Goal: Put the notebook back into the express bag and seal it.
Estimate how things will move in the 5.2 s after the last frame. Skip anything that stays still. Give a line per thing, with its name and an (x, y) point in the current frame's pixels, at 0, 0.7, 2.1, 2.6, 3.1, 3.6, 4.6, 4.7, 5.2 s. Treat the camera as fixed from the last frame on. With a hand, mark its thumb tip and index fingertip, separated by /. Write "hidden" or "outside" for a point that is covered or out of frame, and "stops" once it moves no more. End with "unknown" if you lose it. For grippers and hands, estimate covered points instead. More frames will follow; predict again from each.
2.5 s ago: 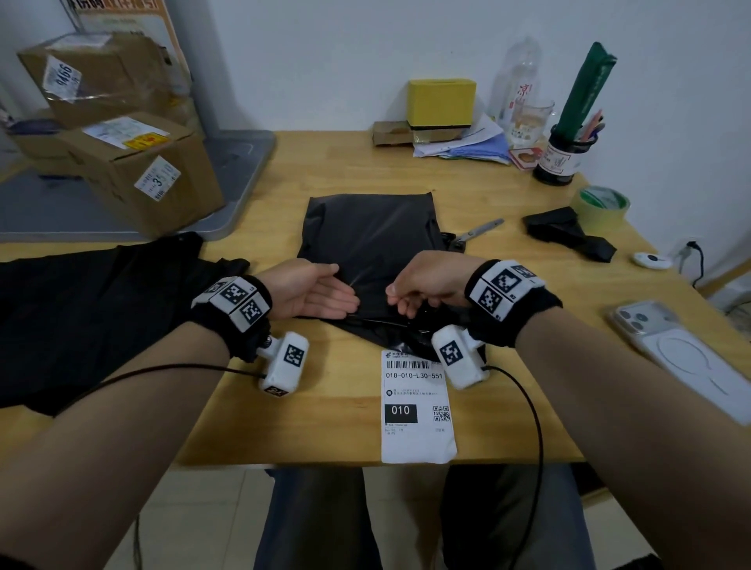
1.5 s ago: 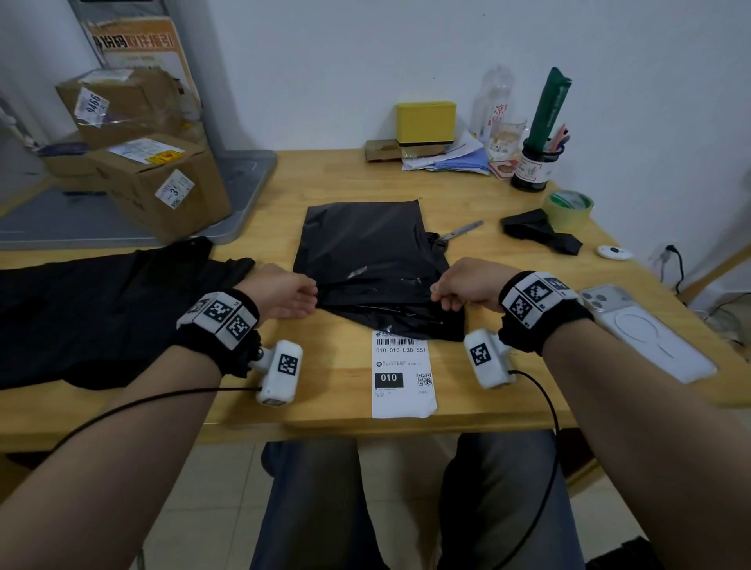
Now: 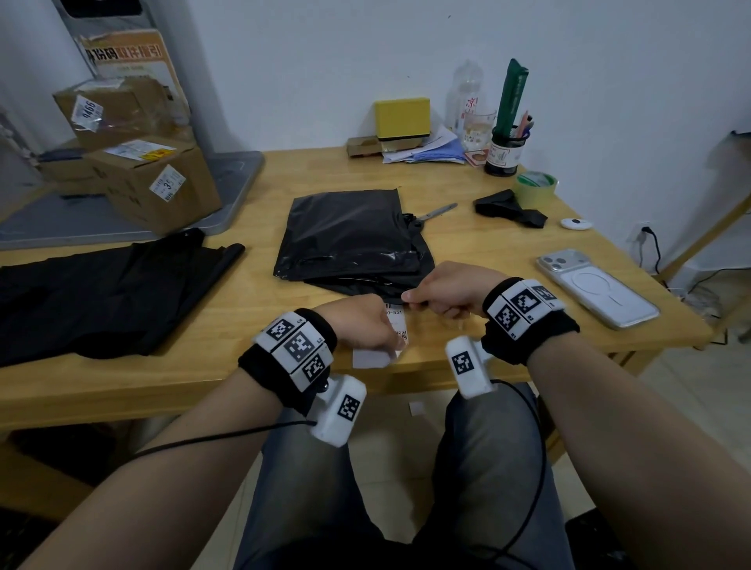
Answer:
white shipping label: (390, 335) (369, 291) (345, 208) (346, 212) (347, 212) (353, 208) (350, 214) (351, 215) (357, 221)
left hand: (408, 344)/(389, 353) (373, 279)/(367, 296) (334, 202)/(326, 213) (332, 204)/(328, 215) (337, 214)/(333, 214) (358, 196)/(360, 211) (346, 192)/(350, 205) (349, 195)/(354, 210) (349, 182)/(346, 194)
right hand: (404, 297)/(419, 311) (377, 261)/(391, 311) (358, 208)/(375, 204) (360, 215)/(376, 206) (355, 221)/(377, 217) (361, 228)/(384, 220) stops

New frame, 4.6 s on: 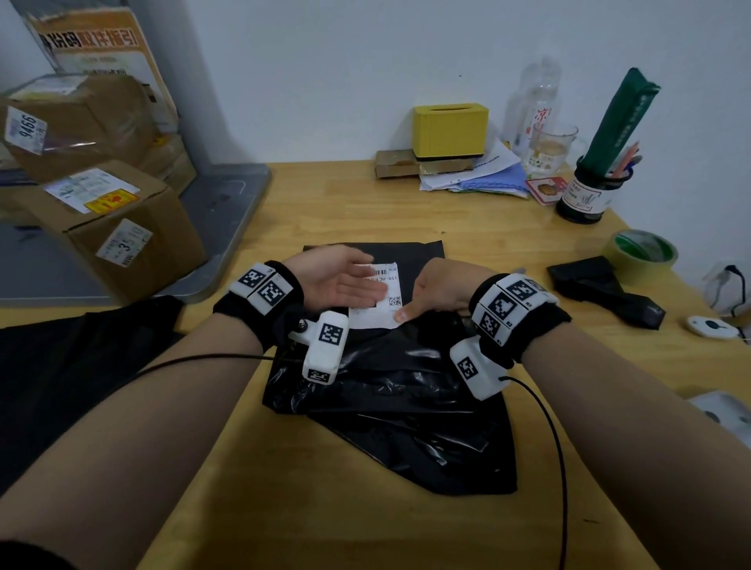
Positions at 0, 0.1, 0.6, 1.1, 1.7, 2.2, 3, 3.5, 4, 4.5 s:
black express bag: (378, 337) (378, 337) (378, 337) (378, 337) (378, 337) (378, 337) (378, 337) (378, 337) (379, 344) (389, 317)
left hand: (373, 262)/(377, 276) (378, 266)/(383, 283) (378, 240)/(371, 247) (383, 276)/(387, 283) (398, 309)/(397, 321) (370, 252)/(378, 277) (366, 327)/(373, 342) (421, 405)/(418, 373) (423, 384)/(424, 389) (365, 293)/(360, 282)
right hand: (391, 315)/(424, 313) (392, 315)/(422, 314) (396, 312)/(424, 311) (409, 313)/(427, 309) (413, 319)/(425, 314) (414, 318)/(426, 316) (424, 317)/(425, 325) (498, 350)/(480, 364) (486, 389)/(521, 402) (458, 397)/(461, 394)

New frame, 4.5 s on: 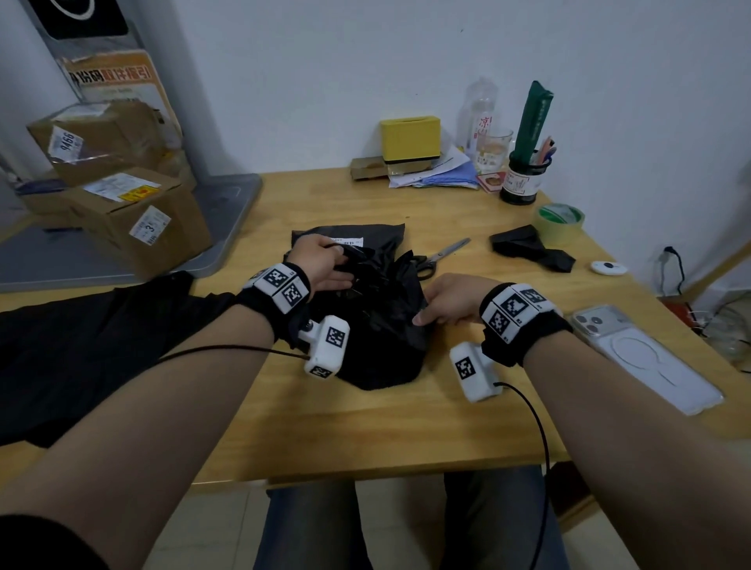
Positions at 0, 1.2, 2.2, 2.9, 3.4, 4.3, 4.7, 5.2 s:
black express bag: (358, 259) (299, 251) stops
large black plastic offcut: (387, 337) (377, 319) (380, 295) (389, 295) (394, 259) (334, 226) (321, 225) (356, 249)
left hand: (341, 249)/(338, 245) (350, 286)/(332, 285) (397, 309)/(384, 301) (372, 299)/(383, 295) (388, 268)/(388, 250) (300, 244)/(284, 239) (286, 241)/(267, 237) (343, 240)/(327, 227)
right hand: (414, 320)/(418, 321) (412, 242)/(401, 229) (384, 275)/(372, 298) (392, 298)/(383, 296) (397, 255)/(390, 252) (364, 338)/(388, 341) (373, 321)/(383, 324) (356, 235)/(356, 242)

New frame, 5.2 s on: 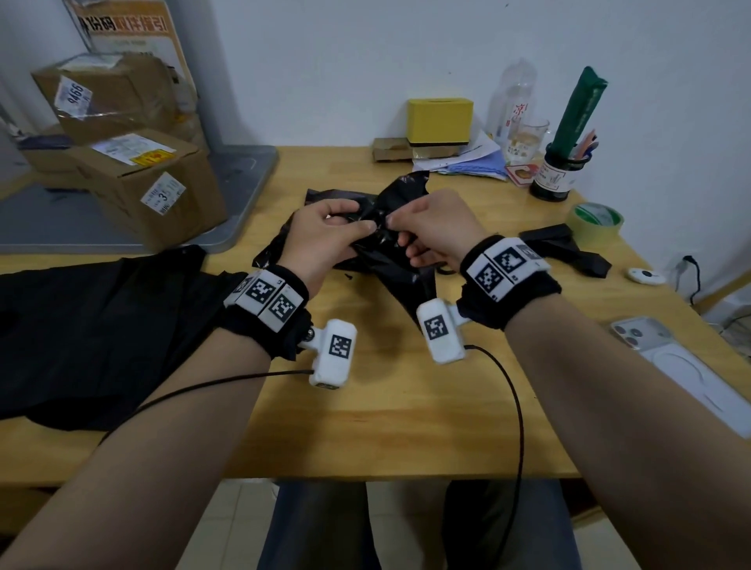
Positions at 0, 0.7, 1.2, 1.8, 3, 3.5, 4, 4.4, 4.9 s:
large black plastic offcut: (391, 237) (347, 207) (334, 202) (326, 205) (373, 228) (428, 245) (468, 240) (489, 227) (480, 231)
folded black plastic strip: (567, 249) (567, 249) (567, 249) (567, 249) (567, 249) (567, 249) (557, 245) (550, 242) (532, 244)
left hand: (375, 226)/(358, 211) (319, 213)/(344, 221) (307, 209)/(328, 210) (300, 221)/(317, 217) (340, 215)/(329, 218) (420, 232)/(400, 215) (451, 225)/(425, 216) (465, 214)/(441, 209) (455, 218)/(434, 214)
right hand: (389, 222)/(388, 229) (403, 270)/(416, 278) (389, 275)/(404, 279) (349, 276)/(361, 277) (408, 204)/(415, 207) (417, 226)/(420, 225) (468, 219)/(471, 233) (544, 223)/(563, 231) (541, 234)/(557, 234)

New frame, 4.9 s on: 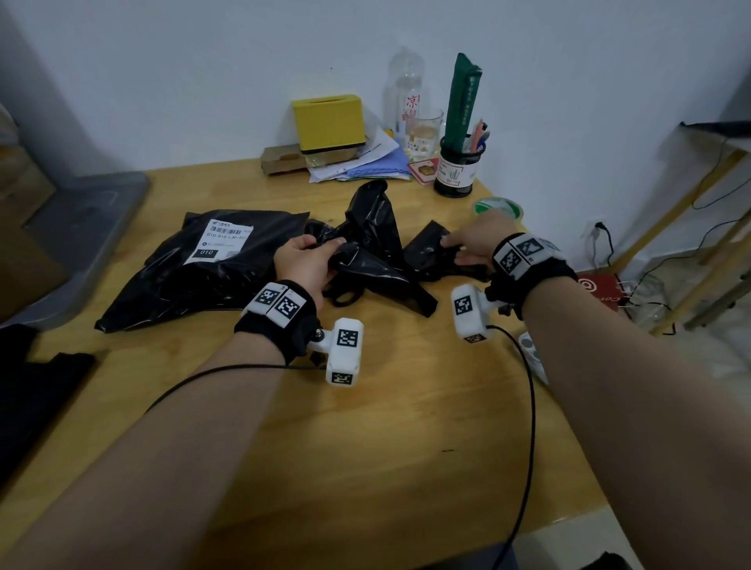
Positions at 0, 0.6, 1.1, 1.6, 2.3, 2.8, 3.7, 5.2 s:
large black plastic offcut: (373, 249) (320, 243) (276, 244) (280, 268) (288, 266) (278, 283) (527, 397) outside
folded black plastic strip: (434, 253) (352, 284) hidden hidden hidden hidden hidden hidden
left hand: (343, 240)/(320, 238) (294, 254)/(261, 233) (256, 253)/(269, 259) (265, 279)/(279, 284) (267, 302)/(278, 267) (267, 296)/(276, 305) (519, 407)/(538, 403) outside
right hand: (440, 242)/(455, 241) (308, 266)/(319, 254) (276, 268)/(281, 259) (298, 228)/(276, 230) (297, 295)/(297, 279) (298, 286)/(303, 301) (554, 410)/(543, 398) outside

